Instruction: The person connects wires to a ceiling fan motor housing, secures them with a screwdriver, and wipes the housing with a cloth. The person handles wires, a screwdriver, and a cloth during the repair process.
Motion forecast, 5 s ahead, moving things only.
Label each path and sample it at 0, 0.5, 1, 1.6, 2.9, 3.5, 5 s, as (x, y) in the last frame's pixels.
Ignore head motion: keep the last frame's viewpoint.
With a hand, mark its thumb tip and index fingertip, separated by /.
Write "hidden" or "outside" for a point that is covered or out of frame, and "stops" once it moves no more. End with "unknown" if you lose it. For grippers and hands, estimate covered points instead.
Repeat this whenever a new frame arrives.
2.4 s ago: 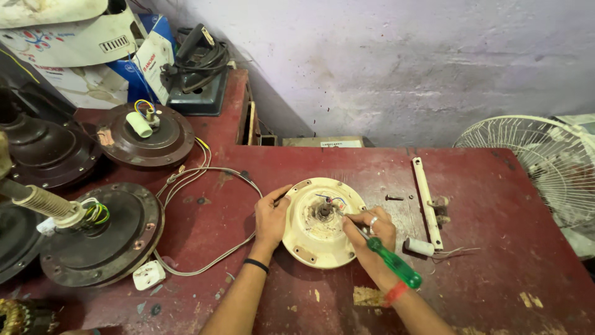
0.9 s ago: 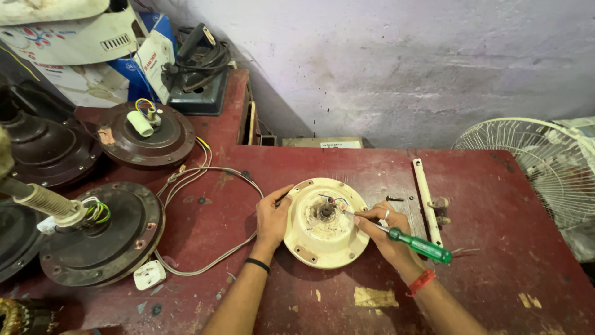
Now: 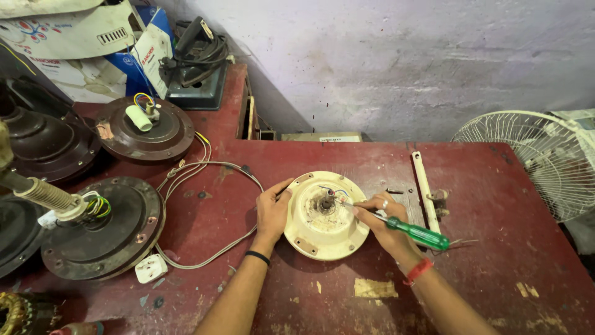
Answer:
green-handled screwdriver: (398, 224) (388, 222) (374, 243) (421, 200) hidden (447, 181) (380, 228)
dark grey cloth: hidden hidden hidden (472, 312) hidden (348, 266) (373, 262)
left hand: (289, 189)/(292, 179) (289, 190)/(292, 179) (291, 191)/(294, 178) (291, 190)/(294, 178) (286, 193)/(286, 179) (350, 241)/(346, 252) (299, 216)/(293, 190)
right hand: (353, 210)/(353, 207) (350, 209)/(350, 206) (345, 215)/(349, 214) (379, 192)/(379, 208) (487, 254)/(486, 280) (418, 178)/(416, 202) (386, 215)/(378, 204)

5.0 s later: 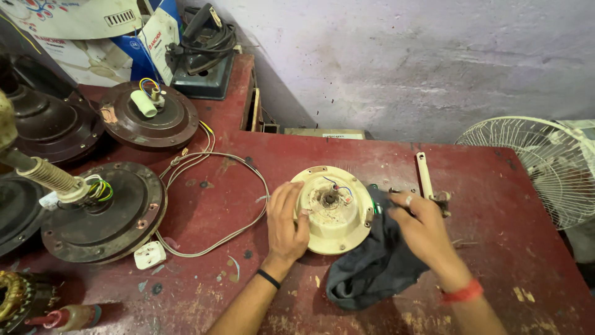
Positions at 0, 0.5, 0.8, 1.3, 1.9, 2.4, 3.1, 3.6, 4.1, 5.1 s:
dark grey cloth: (374, 261) (360, 271) (354, 285) (347, 288) (351, 278) (345, 284) (358, 280) (358, 280) (344, 290) (346, 276)
left hand: (303, 211)/(298, 185) (292, 204)/(293, 183) (283, 201)/(286, 180) (278, 200)/(286, 186) (281, 200)/(289, 188) (284, 198)/(289, 188) (276, 196)/(285, 188) (288, 199)/(291, 188) (296, 203)/(294, 187) (297, 201)/(295, 185)
right hand: (390, 215)/(382, 203) (363, 217)/(353, 200) (343, 236)/(333, 217) (314, 227)/(310, 200) (314, 253)/(298, 232) (350, 269)/(333, 260) (306, 262)/(294, 236) (357, 245)/(354, 222) (345, 278)/(338, 267) (380, 250)/(381, 252)

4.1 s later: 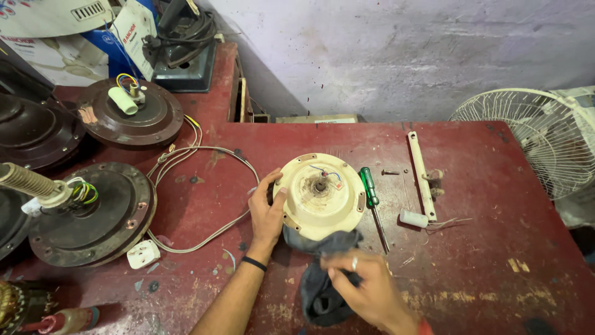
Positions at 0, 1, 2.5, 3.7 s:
green-handled screwdriver: (374, 205) (374, 205) (344, 241) (404, 247)
dark grey cloth: (325, 274) (328, 260) (328, 260) (343, 283)
left hand: (284, 190)/(281, 175) (285, 189)/(282, 173) (285, 190)/(283, 175) (334, 251)/(332, 249)
right hand: (335, 261)/(329, 251) (370, 231)/(372, 232) (333, 224)/(334, 215) (360, 246)/(361, 243)

